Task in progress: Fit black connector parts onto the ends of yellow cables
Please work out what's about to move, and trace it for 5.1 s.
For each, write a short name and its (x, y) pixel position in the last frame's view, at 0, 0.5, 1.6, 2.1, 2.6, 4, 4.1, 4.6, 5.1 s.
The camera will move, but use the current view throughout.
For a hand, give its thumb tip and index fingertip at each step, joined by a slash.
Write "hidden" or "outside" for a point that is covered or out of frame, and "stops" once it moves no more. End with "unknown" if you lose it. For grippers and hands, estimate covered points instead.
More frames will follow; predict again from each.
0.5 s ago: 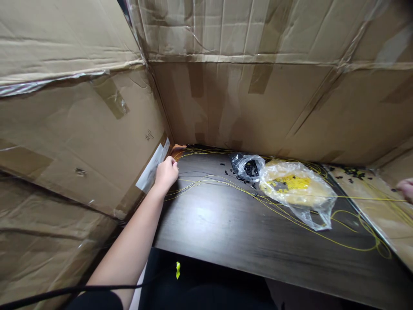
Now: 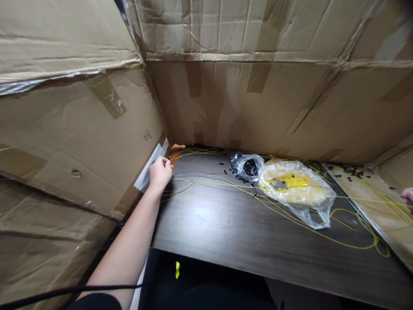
thin yellow cable: (290, 195) (247, 203) (255, 176) (247, 216) (249, 191) (243, 193) (244, 193) (245, 205) (246, 208)
small black connector: hidden hidden hidden hidden (253, 187) hidden hidden (248, 196) (248, 197)
left hand: (169, 162)/(170, 163) (181, 154)/(178, 158) (180, 160)/(181, 161) (225, 171)/(222, 154) (246, 187)/(244, 199) (244, 191)/(240, 194) (244, 191)/(240, 194) (248, 197)/(243, 200) (248, 200)/(245, 204)

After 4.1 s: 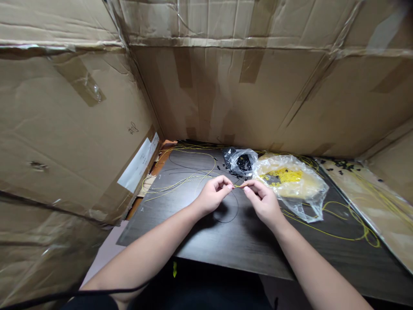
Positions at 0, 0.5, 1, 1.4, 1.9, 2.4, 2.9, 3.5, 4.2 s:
thin yellow cable: (236, 188) (237, 200) (238, 203) (238, 204) (238, 205) stops
small black connector: hidden (240, 191) (240, 192) (240, 194) (241, 195) (241, 199) (242, 198) (242, 193) (241, 195)
left hand: (236, 186)/(232, 189) (239, 192)/(234, 196) (239, 195)/(237, 199) (240, 195)/(239, 199) (240, 195)/(240, 199) (241, 197)/(242, 203) (243, 199)/(241, 205) (241, 195)/(241, 199) (240, 194)/(238, 199)
right hand: (245, 187)/(242, 188) (243, 189)/(241, 191) (242, 191)/(241, 191) (244, 189)/(244, 190) (248, 188)/(249, 189) (255, 187)/(254, 188) (246, 197)/(242, 197) (244, 192)/(244, 195) (244, 194)/(244, 194)

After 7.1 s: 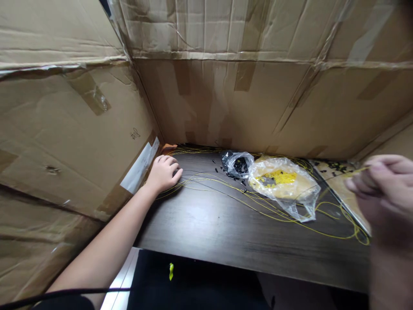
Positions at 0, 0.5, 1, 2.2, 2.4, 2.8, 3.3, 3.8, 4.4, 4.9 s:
thin yellow cable: hidden (248, 238) (233, 216) (234, 216) (233, 218) (231, 221) (230, 223) (230, 221) (230, 225) (230, 224)
left hand: (184, 170)/(180, 171) (249, 186)/(247, 184) (231, 192)/(233, 190) stops

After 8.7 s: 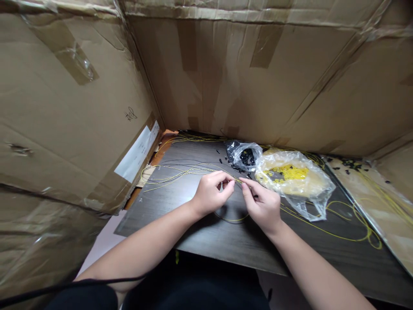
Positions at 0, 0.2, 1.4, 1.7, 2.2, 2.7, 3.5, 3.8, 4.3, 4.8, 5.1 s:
left hand: (234, 184)/(235, 186) (234, 184)/(235, 187) (235, 189)/(240, 187) (237, 190)/(240, 189) (239, 192)/(243, 192) (244, 194)/(245, 196) (245, 194)/(244, 197) (244, 194)/(244, 197) (239, 196)/(242, 193) (237, 194)/(240, 190) (236, 192)/(233, 192)
right hand: (244, 187)/(239, 179) (241, 190)/(236, 181) (242, 190)/(238, 183) (243, 191)/(240, 186) (246, 187)/(242, 186) (248, 191)/(245, 191) (248, 195)/(244, 192) (247, 195)/(247, 195) (245, 192)/(244, 196) (243, 190)/(243, 194) (242, 187)/(242, 191)

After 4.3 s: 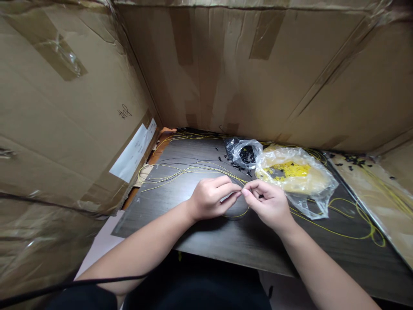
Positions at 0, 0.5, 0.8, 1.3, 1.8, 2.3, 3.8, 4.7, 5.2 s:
left hand: (238, 196)/(241, 192) (236, 193)/(239, 189) (235, 192)/(232, 191) (237, 188)/(238, 189) (236, 184)/(238, 186) (236, 188)/(238, 186) (235, 190)/(237, 188) (232, 188)/(235, 186) (231, 187)/(233, 186)
right hand: (244, 192)/(243, 195) (242, 190)/(242, 193) (241, 187)/(241, 190) (241, 186)/(242, 190) (240, 187)/(237, 184) (242, 188)/(240, 186) (244, 199)/(236, 192) (245, 199)/(235, 189) (243, 200)/(231, 189)

